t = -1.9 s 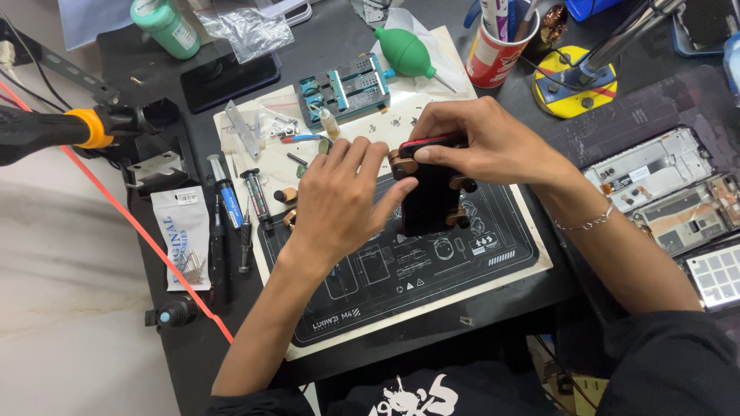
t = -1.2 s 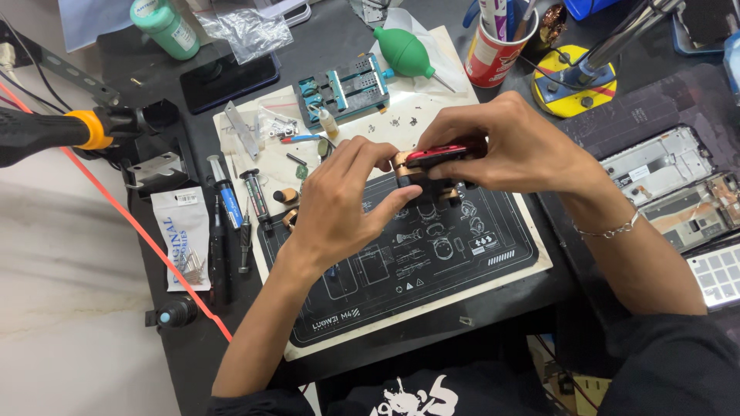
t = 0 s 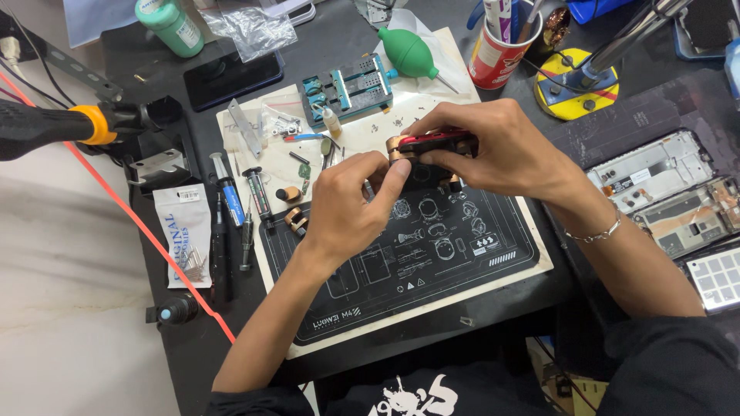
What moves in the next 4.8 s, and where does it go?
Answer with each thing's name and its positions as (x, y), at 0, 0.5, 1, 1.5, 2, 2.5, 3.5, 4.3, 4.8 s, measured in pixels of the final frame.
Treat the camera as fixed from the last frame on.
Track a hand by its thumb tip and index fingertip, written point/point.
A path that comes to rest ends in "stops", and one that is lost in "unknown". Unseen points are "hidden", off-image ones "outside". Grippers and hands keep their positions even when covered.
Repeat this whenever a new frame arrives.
left hand: (404, 166)/(390, 182) (400, 159)/(392, 169) (395, 161)/(375, 173) (396, 161)/(375, 169) (391, 155)/(374, 163) stops
right hand: (425, 162)/(412, 131) (417, 160)/(408, 127) (409, 158)/(406, 125) (419, 154)/(406, 128) stops

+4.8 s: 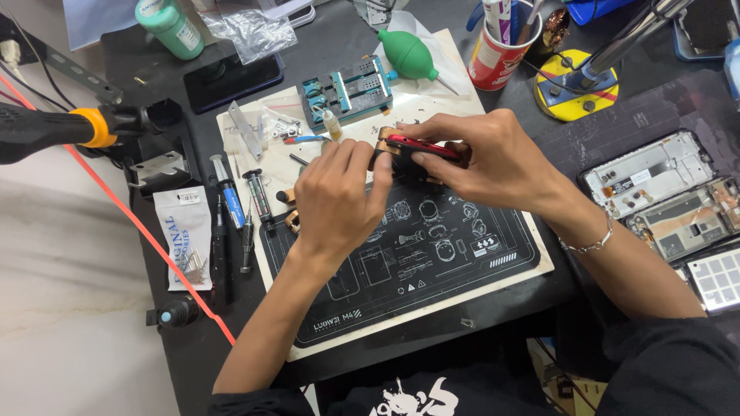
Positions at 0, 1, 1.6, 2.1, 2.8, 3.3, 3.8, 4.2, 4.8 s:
red Oppo phone with clamps: (423, 155) (424, 154) (424, 153) (425, 154) (424, 158) (428, 174) (428, 190) (428, 192) (432, 165)
copper and black screw clamp: (386, 141) (388, 139) (388, 139) (389, 141) (386, 144) (394, 152) (397, 159) (401, 163) (388, 167)
left hand: (387, 156)/(370, 164) (390, 156)/(372, 162) (389, 154)/(373, 164) (392, 159)/(370, 170) (391, 161)/(370, 169) (410, 171)/(388, 132) (406, 172)/(397, 139) (398, 168)/(398, 142) (398, 176)/(396, 159)
right hand: (419, 156)/(408, 133) (419, 156)/(406, 133) (420, 153)/(407, 129) (420, 157)/(407, 135) (415, 161)/(406, 138) (427, 156)/(417, 134) (425, 153)/(414, 136) (425, 157)/(415, 141) (421, 177)/(412, 151)

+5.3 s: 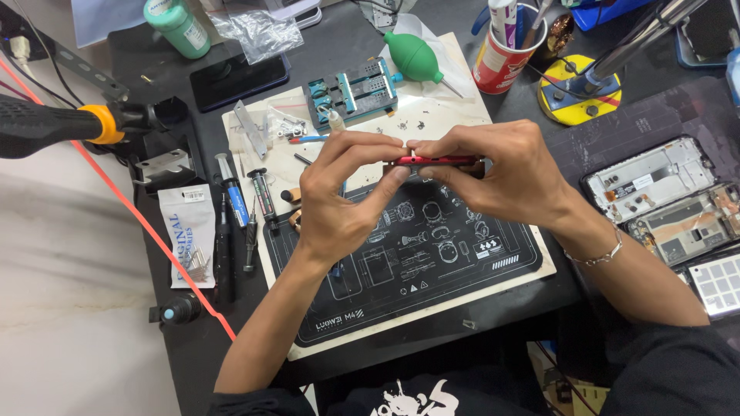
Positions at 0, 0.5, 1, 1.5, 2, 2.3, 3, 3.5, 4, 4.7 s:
red Oppo phone with clamps: (437, 163) (430, 166) (409, 142) (427, 123) (449, 82) (441, 84) (435, 96) (437, 90) (441, 87) (459, 87)
copper and black screw clamp: hidden hidden hidden (406, 165) (406, 142) (400, 142) (386, 136) (389, 135) (390, 134) (408, 149)
left hand: (404, 172)/(400, 157) (407, 172)/(406, 157) (400, 174)/(400, 164) (421, 186)/(419, 193) (399, 181)/(387, 189) (407, 169)/(402, 194) (421, 170)/(418, 163) (399, 158)/(413, 173) (417, 167)/(423, 156) (401, 166)/(418, 184)
right hand: (426, 173)/(424, 155) (422, 176)/(416, 156) (468, 78)/(447, 84) (452, 135)/(429, 87) (461, 137)/(482, 26) (455, 140)/(475, 32) (438, 142)/(474, 54) (440, 138)/(473, 49) (443, 138)/(472, 48) (449, 135)/(492, 26)

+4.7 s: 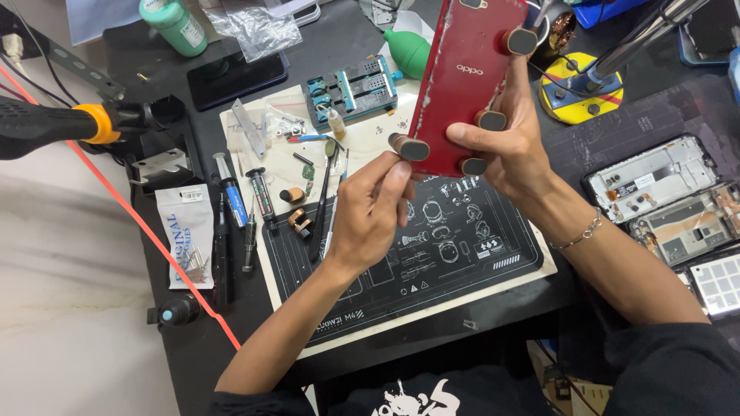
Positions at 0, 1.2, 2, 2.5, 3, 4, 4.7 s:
red Oppo phone with clamps: (462, 86) (449, 130) (445, 134) (445, 132) (443, 134) (430, 140) (433, 139)
copper and black screw clamp: (410, 148) hidden (408, 202) (409, 199) (404, 200) (409, 209) (412, 207)
left hand: (403, 166)/(420, 183) (410, 174)/(404, 168) (406, 164)/(403, 168) (407, 165)/(407, 158) (399, 161)/(400, 157) (396, 179)/(393, 171) (396, 178)/(397, 167)
right hand: (452, 134)/(496, 24) (434, 168)/(443, 99) (439, 161)/(437, 97) (439, 159)/(437, 97) (435, 161)/(435, 101) (427, 171)/(427, 129) (430, 168)/(429, 128)

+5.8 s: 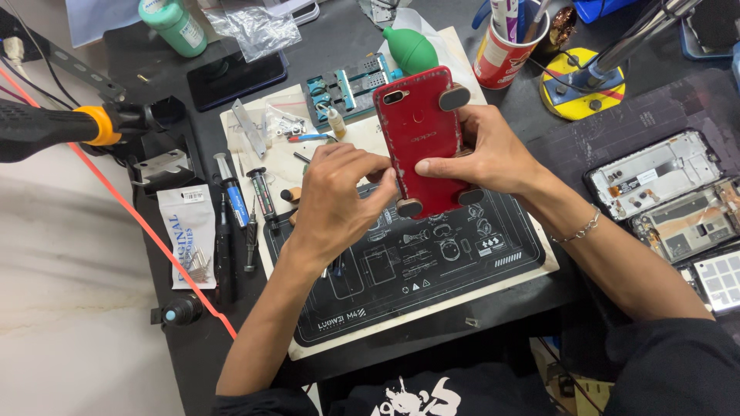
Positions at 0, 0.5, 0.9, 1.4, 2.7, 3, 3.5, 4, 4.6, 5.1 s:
red Oppo phone with clamps: (424, 143) (421, 147) (427, 147) (425, 156) stops
copper and black screw clamp: (409, 208) (407, 211) (415, 214) (422, 220) (422, 220) (421, 220) (421, 220) stops
left hand: (391, 173)/(391, 170) (392, 170)/(390, 168) (394, 183)/(396, 174) (397, 192)/(397, 190) (398, 196)/(397, 191) (394, 190)/(395, 195) (396, 192)/(397, 191) (396, 190)/(396, 187) (395, 184)/(396, 181) (396, 184)/(397, 181)

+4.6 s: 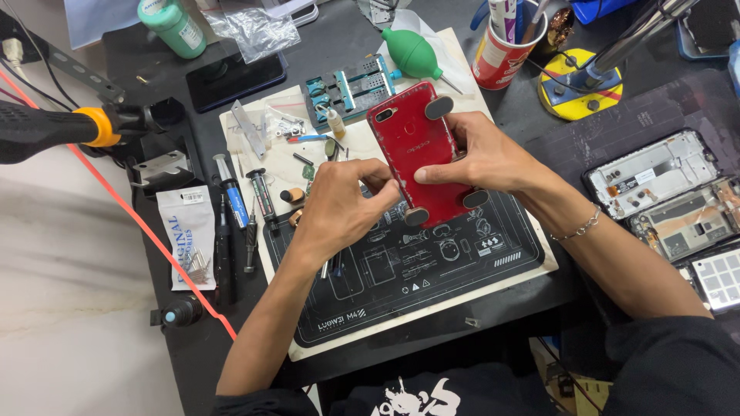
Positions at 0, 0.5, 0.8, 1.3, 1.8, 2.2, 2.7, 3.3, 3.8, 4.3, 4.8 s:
red Oppo phone with clamps: (421, 155) (421, 154) (422, 153) (421, 154) (421, 152) (421, 151) (425, 147) (416, 179) (408, 170) (398, 146) (409, 166)
copper and black screw clamp: (416, 216) (417, 215) (418, 216) (416, 215) (417, 213) (416, 212) (416, 209) (389, 131) (380, 109) (370, 99) (390, 120)
left hand: (393, 185)/(394, 181) (393, 185)/(394, 181) (397, 188)/(396, 183) (398, 188)/(395, 183) (393, 179)/(395, 175) (382, 174)/(388, 171) (383, 166)/(383, 164) (361, 142)/(384, 176) (382, 167)/(381, 175) (375, 159)/(372, 166) (384, 178)/(381, 182)
right hand: (421, 179)/(413, 140) (421, 176)/(413, 137) (422, 176)/(413, 137) (421, 176)/(412, 138) (422, 175)/(414, 137) (422, 173)/(412, 135) (424, 169)/(416, 134) (423, 189)/(408, 158) (440, 153)/(398, 126) (455, 96)/(472, 47) (422, 168)/(418, 150)

